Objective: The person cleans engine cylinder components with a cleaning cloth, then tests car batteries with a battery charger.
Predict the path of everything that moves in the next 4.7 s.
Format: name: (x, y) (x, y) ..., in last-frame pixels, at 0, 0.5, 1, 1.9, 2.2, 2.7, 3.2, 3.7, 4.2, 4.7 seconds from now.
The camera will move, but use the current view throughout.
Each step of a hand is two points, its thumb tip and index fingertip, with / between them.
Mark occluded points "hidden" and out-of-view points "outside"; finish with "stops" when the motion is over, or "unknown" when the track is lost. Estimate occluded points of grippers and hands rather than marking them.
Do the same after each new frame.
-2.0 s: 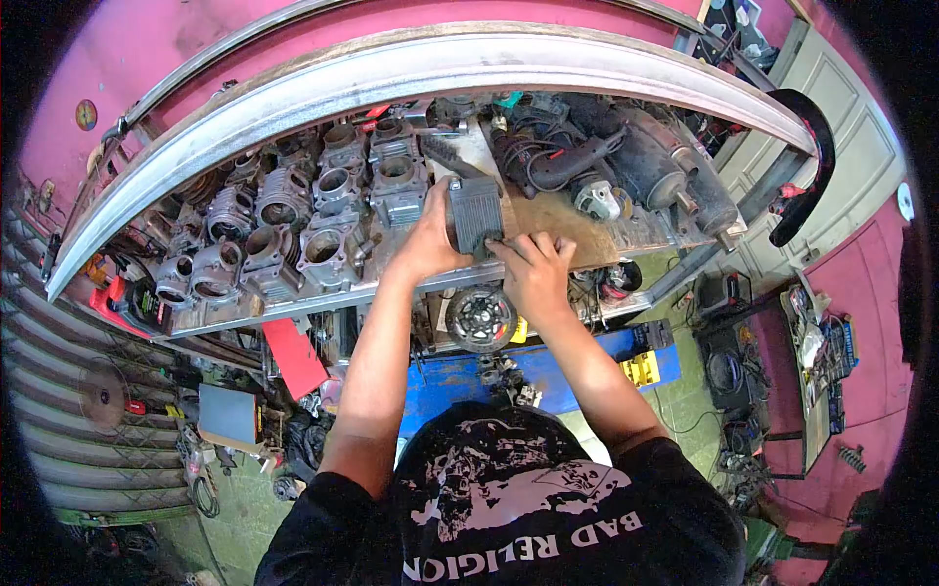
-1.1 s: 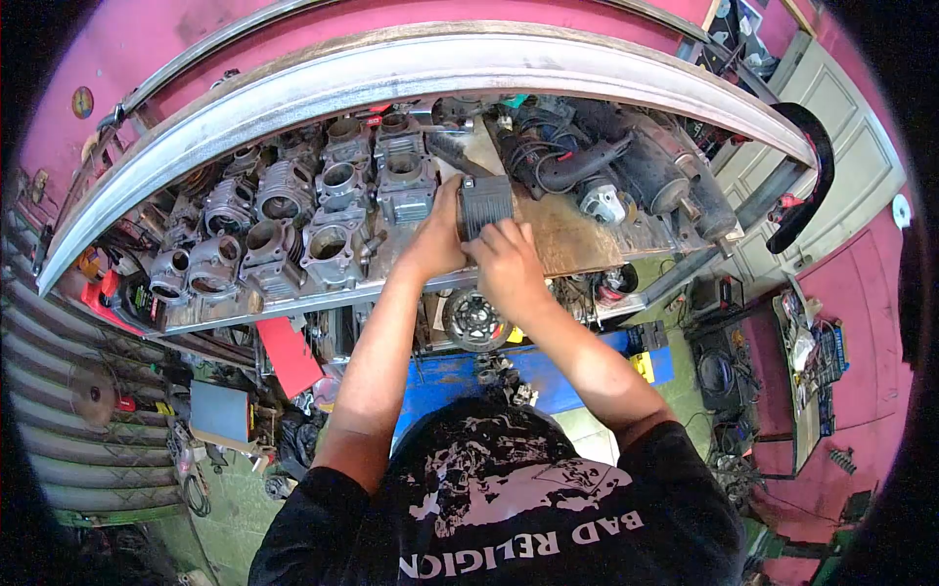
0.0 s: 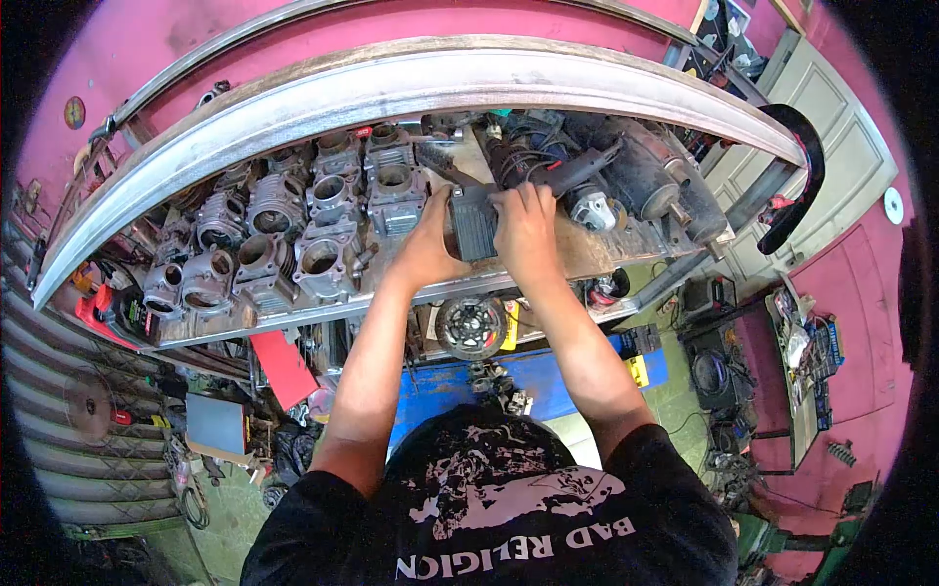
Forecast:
black battery with white top sticker: (474, 221) (476, 219) (474, 221) (466, 218) (474, 218) (462, 216) (476, 222) (477, 228) (479, 238) (477, 262)
small dark cleaning cloth: (496, 201) (520, 250) (507, 225) (474, 194) (477, 233) (477, 215) (499, 212) (555, 222) (552, 232) (552, 232)
left hand: (474, 267)/(445, 185) (480, 261)/(449, 190) (471, 220)/(447, 190) (458, 194)/(458, 183) (458, 191)/(458, 185) (440, 185)/(443, 184) (462, 196)/(460, 185) (463, 212)/(460, 193) (469, 246)/(463, 209) (461, 285)/(448, 270)
right hand: (509, 217)/(503, 207) (515, 249)/(511, 240) (503, 234)/(507, 213) (486, 214)/(483, 198) (479, 252)/(474, 237) (483, 237)/(477, 220) (502, 233)/(503, 225) (548, 239)/(553, 227) (505, 232)/(490, 245) (495, 273)/(494, 248)

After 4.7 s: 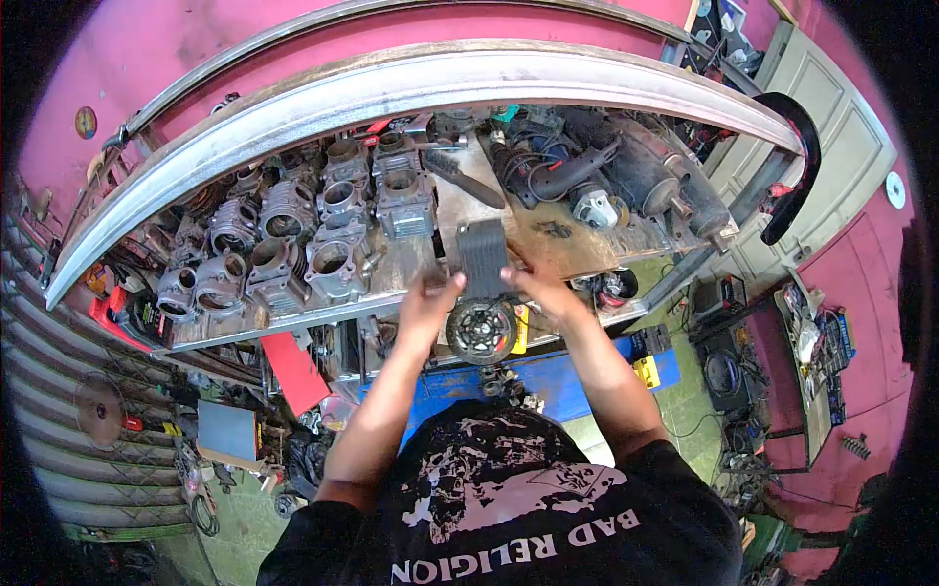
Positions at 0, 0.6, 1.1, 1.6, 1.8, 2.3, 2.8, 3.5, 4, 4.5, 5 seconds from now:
black battery with white top sticker: (483, 259) (495, 320) (493, 235) (491, 234) (484, 234) (478, 224) (481, 219) (490, 227) (478, 223) (464, 235) (503, 293)
small dark cleaning cloth: (553, 230) (553, 230) (550, 224) (547, 217) (506, 226) (473, 227) (502, 244) (539, 266) (568, 238) stops
left hand: (467, 282)/(455, 268) (478, 357)/(470, 275) (479, 274)/(467, 195) (480, 277)/(465, 195) (478, 277)/(462, 194) (478, 275)/(460, 194) (482, 271)/(463, 197) (477, 270)/(457, 193) (493, 266)/(446, 202) (465, 274)/(416, 229) (490, 334)/(465, 267)
right hand: (499, 269)/(499, 246) (520, 355)/(510, 268) (534, 247)/(517, 192) (548, 221)/(541, 211) (517, 237)/(504, 221) (489, 236)/(483, 221) (477, 240)/(480, 227) (543, 263)/(539, 256) (500, 276)/(519, 221) (480, 272)/(487, 218) (522, 318)/(531, 265)

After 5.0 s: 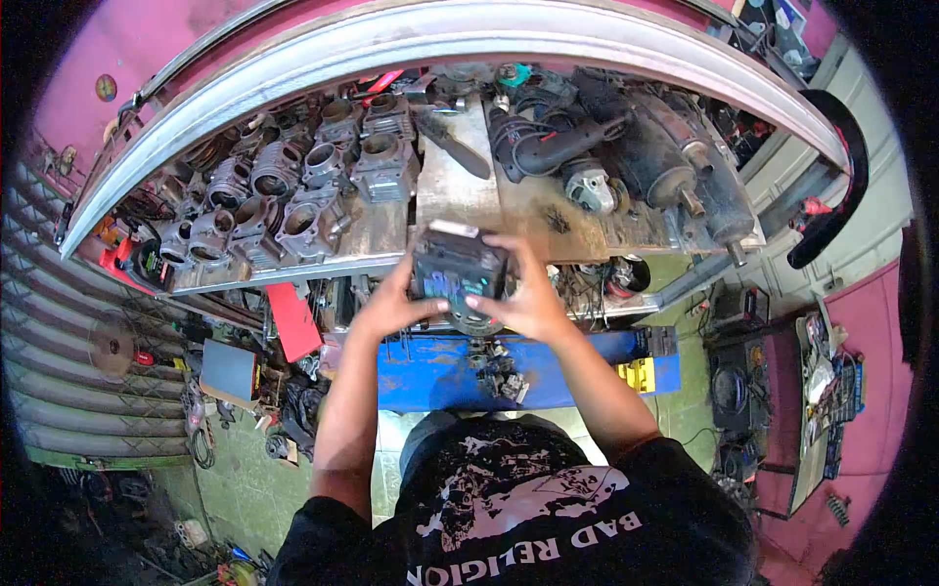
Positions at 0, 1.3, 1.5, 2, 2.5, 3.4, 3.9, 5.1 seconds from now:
black battery with white top sticker: (459, 271) (612, 582) outside (679, 558) (737, 520) (816, 455) (820, 448) (828, 437)
left hand: (444, 312)/(428, 239) outside/(635, 565) outside/(650, 574) (680, 565)/(694, 542) (742, 519)/(751, 504) (817, 453)/(829, 444) (820, 445)/(832, 441) (831, 432)/(837, 431)
right hand: (472, 301)/(490, 245) outside outside (689, 576)/(698, 566) (744, 534)/(750, 526) (815, 463)/(823, 461) (818, 459)/(828, 453) (826, 447)/(836, 441)

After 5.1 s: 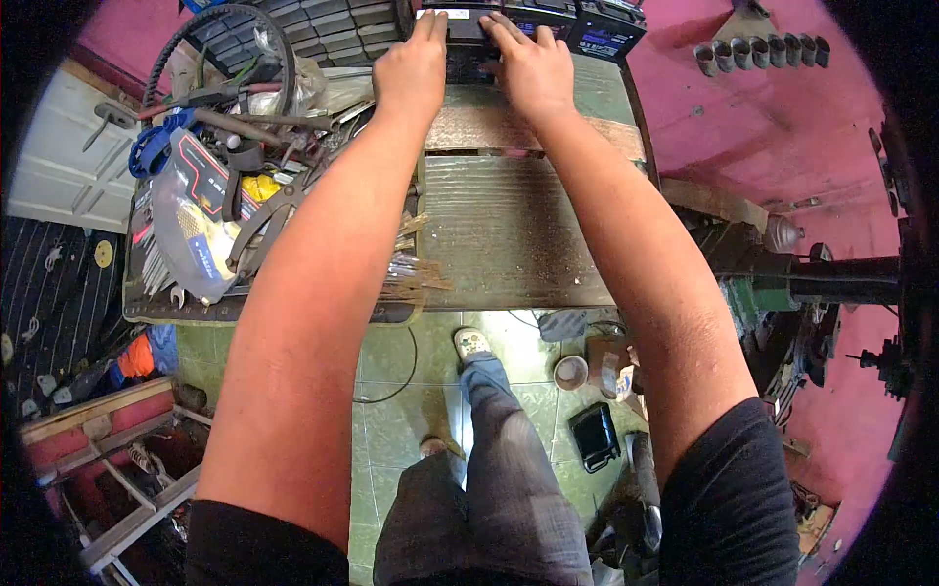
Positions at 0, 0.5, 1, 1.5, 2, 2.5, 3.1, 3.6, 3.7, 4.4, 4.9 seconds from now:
left hand: (429, 49)/(439, 15) (428, 36)/(439, 4) (458, 39)/(449, 6) (460, 40)/(450, 5) (387, 454)/(377, 441) outside outside outside outside (269, 578)/(257, 572) (238, 525)/(211, 510)
right hand: (493, 59)/(483, 16) (490, 47)/(482, 5) (491, 51)/(489, 9) (489, 52)/(489, 10) (537, 430)/(539, 409) (552, 530)/(562, 511) (486, 524)/(485, 504) (502, 545)/(506, 530) (471, 552)/(473, 536) (257, 546)/(247, 530) (238, 536)/(230, 517)

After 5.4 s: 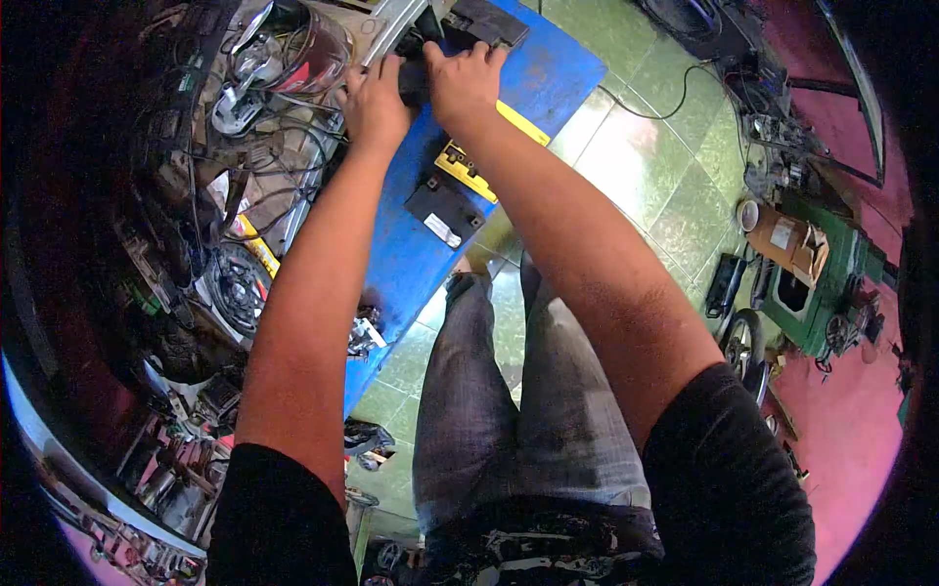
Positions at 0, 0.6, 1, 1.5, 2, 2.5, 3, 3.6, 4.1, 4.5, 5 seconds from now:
black YTZ battery with red-white label: (417, 70) (369, 155) (424, 443) outside hidden hidden hidden hidden hidden hidden hidden
small dark cleaning cloth: hidden hidden (51, 457) (51, 457) hidden hidden hidden hidden (90, 515) stops
left hand: (400, 95)/(396, 57) (363, 197)/(332, 148) (421, 470)/(404, 468) outside unknown
right hand: (445, 79)/(438, 56) (425, 181)/(393, 126) (474, 456)/(455, 442) outside unknown

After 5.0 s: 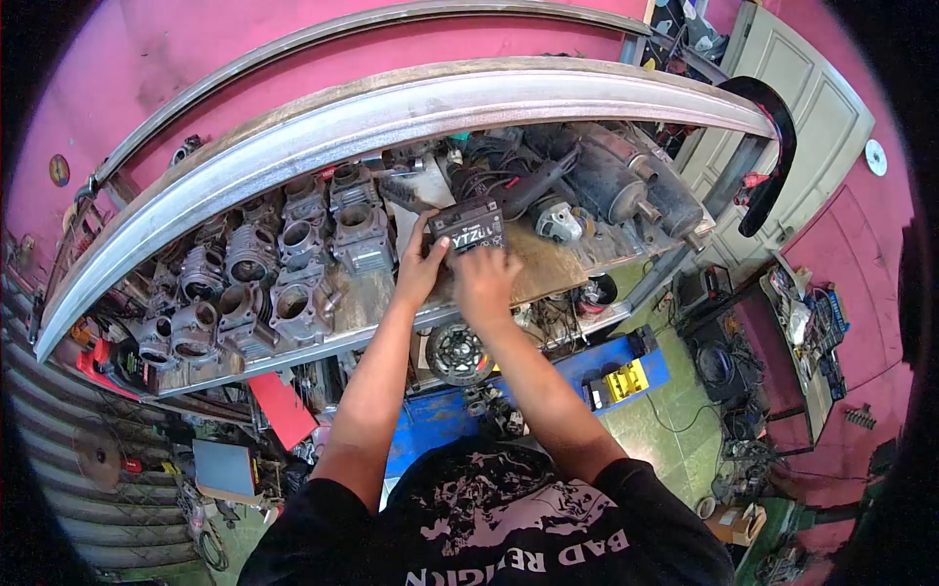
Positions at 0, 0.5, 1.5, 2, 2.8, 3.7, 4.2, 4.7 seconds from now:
black YTZ battery with red-white label: (468, 233) (472, 244) (462, 258) (445, 241) (444, 248) (457, 243) (457, 263) (416, 279)
small dark cleaning cloth: (458, 261) (522, 249) (499, 286) (455, 283) (461, 230) (486, 260) (498, 252) hidden
left hand: (449, 238)/(434, 210) (453, 254)/(437, 220) (460, 318)/(444, 250) (442, 288)/(409, 220) (443, 293)/(414, 220) (458, 280)/(438, 203) (442, 314)/(419, 234) (422, 316)/(383, 261)
right hand: (477, 260)/(477, 252) (516, 247)/(523, 244) (494, 289)/(497, 280) (469, 285)/(453, 276) (475, 241)/(464, 230) (483, 259)/(482, 253) (495, 246)/(494, 238) (432, 270)/(434, 261)

